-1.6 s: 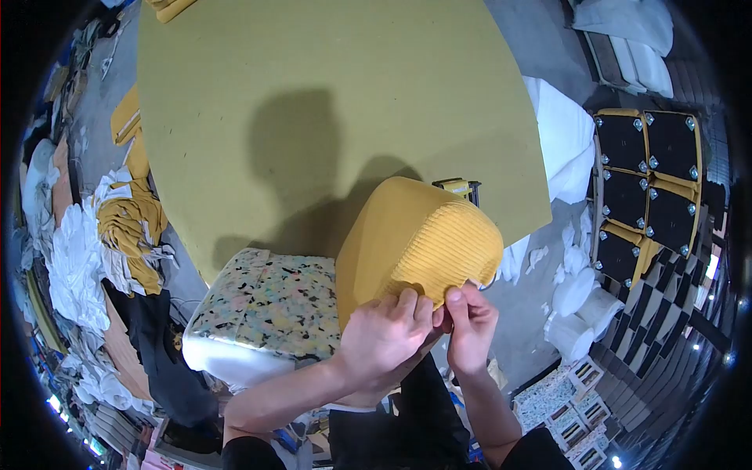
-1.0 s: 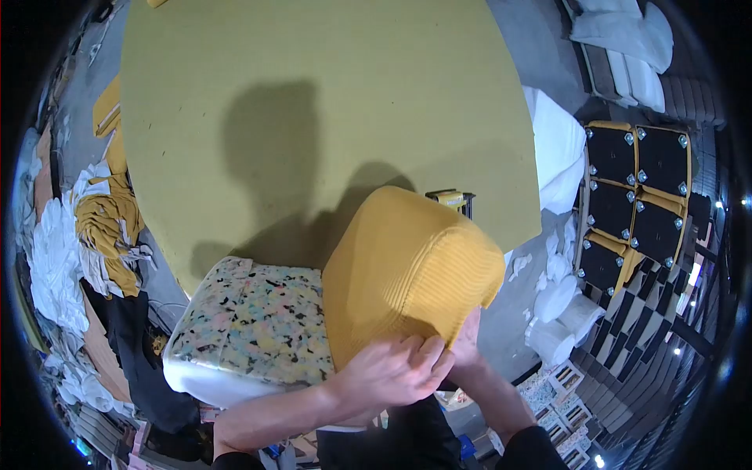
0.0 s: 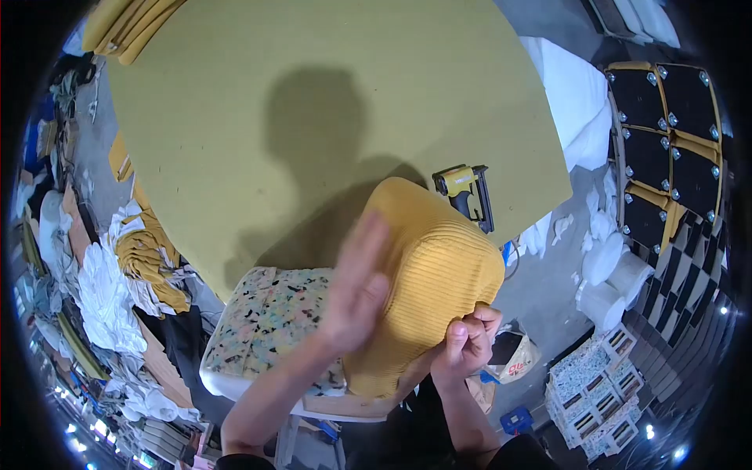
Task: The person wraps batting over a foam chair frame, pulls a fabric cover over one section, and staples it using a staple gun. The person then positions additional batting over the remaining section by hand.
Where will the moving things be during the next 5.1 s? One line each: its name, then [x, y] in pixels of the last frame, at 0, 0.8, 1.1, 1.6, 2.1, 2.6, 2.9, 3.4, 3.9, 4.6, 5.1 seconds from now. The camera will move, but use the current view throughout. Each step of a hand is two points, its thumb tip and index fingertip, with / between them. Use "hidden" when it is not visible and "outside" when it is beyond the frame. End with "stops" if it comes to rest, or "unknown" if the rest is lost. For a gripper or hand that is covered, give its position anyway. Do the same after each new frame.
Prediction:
foam chair frame with yellow cover: [364, 305] [373, 300] [366, 301] [361, 310] [364, 317] [360, 322] [353, 320] [352, 317] [357, 314] [350, 320] [356, 316]
yellow and black staple gun: [465, 193] [465, 193] [462, 188] [487, 203] [486, 370] [481, 380] [492, 363] [504, 351] [453, 393] [434, 414] [413, 423]
left hand: [405, 295]/[418, 265] [435, 318]/[459, 289] [430, 319]/[456, 292] [430, 323]/[457, 293] [432, 330]/[460, 292] [399, 352]/[401, 284] [389, 359]/[387, 302] [404, 359]/[420, 329] [411, 360]/[424, 328] [381, 379]/[400, 352] [383, 381]/[402, 350]
right hand: [452, 321]/[450, 329] [488, 244]/[498, 236] [465, 217]/[484, 196] [488, 226]/[506, 198] [480, 387]/[499, 333] [471, 395]/[496, 352] [475, 365]/[481, 341] [483, 360]/[482, 346] [457, 400]/[467, 358] [445, 412]/[456, 383] [428, 433]/[429, 398]

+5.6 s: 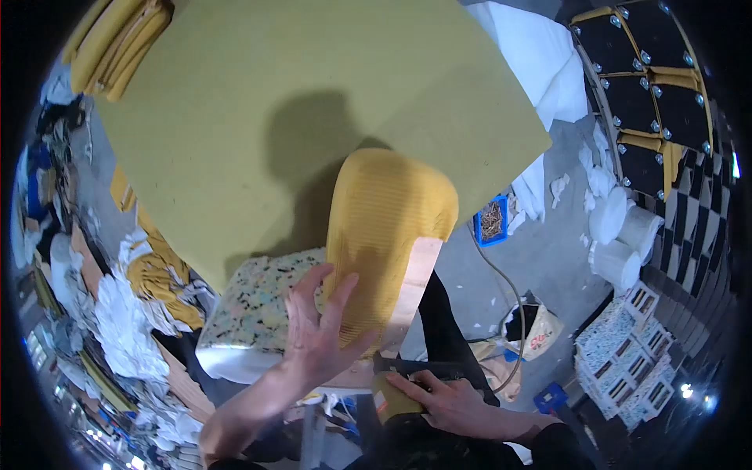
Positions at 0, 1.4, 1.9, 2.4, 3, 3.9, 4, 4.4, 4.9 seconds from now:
foam chair frame with yellow cover: [347, 276] [348, 255] [348, 254] [339, 277] [341, 293] [319, 254] [319, 256] [335, 255] [325, 245]
yellow and black staple gun: [405, 394] [456, 293] [444, 291] [502, 253] [465, 256] [497, 109] stops
left hand: [371, 334]/[351, 276] [390, 267]/[396, 254] [394, 266]/[399, 251] [225, 263]/[211, 243] [219, 344]/[234, 329] [364, 363]/[347, 349] [350, 363]/[355, 348] [388, 356]/[386, 331] [388, 350]/[386, 319]
right hand: [423, 406]/[390, 374] [434, 313]/[464, 252] [429, 319]/[450, 242] [487, 256]/[490, 249] [433, 268]/[450, 246] [508, 125]/[498, 103] [503, 149]/[502, 127] [487, 167]/[485, 163] [540, 310]/[538, 305]

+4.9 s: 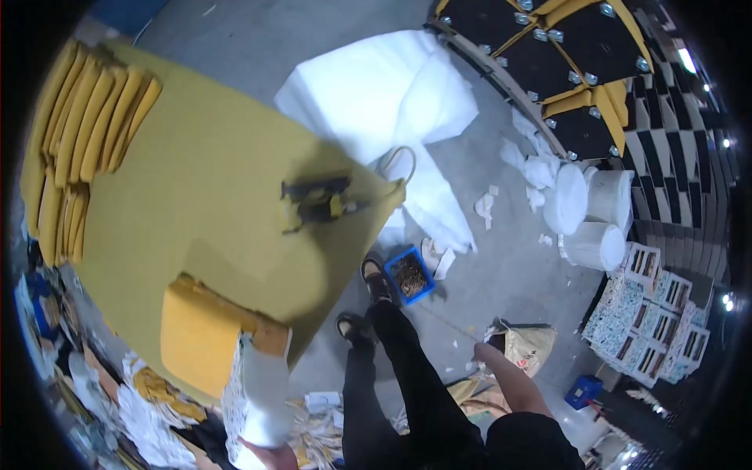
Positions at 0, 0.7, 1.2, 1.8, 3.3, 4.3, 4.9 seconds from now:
foam chair frame with yellow cover: [229, 358] [225, 352] [201, 368] stops
white batting sheet: [388, 106] [397, 93] [640, 16] hidden outside [251, 403] [249, 426]
left hand: [237, 438]/[247, 416] [242, 346]/[232, 345] [367, 329]/[358, 303] unknown
right hand: [475, 360]/[474, 353] [423, 128]/[425, 132] unknown

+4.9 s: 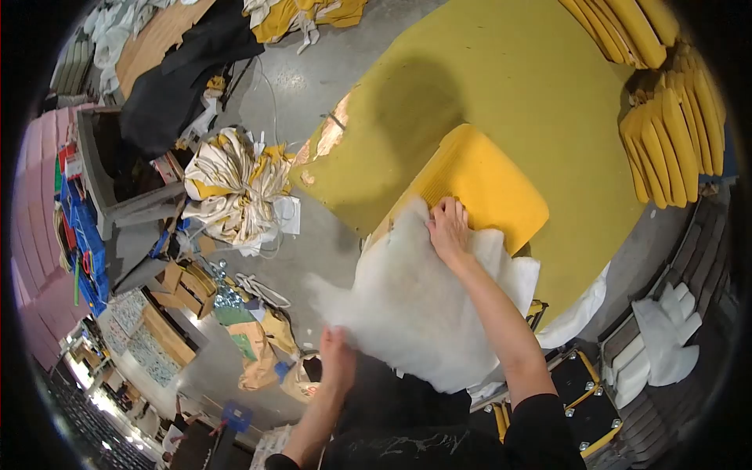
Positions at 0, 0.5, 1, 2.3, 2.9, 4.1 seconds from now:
foam chair frame with yellow cover: [464, 217] [464, 217] [464, 217] [476, 239] [485, 251] [494, 315]
white batting sheet: [423, 305] [412, 296] [443, 303] [457, 311] [448, 320] [422, 311]
left hand: [329, 325]/[345, 317] [316, 312]/[316, 309] [441, 260]/[452, 248] [483, 284]/[479, 276] [495, 298]/[482, 281] [453, 391]/[490, 381]
right hand: [432, 220]/[435, 208] [426, 212]/[431, 198] [459, 270]/[454, 255] [496, 288]/[500, 279] [469, 324]/[460, 327] [412, 382]/[418, 372]

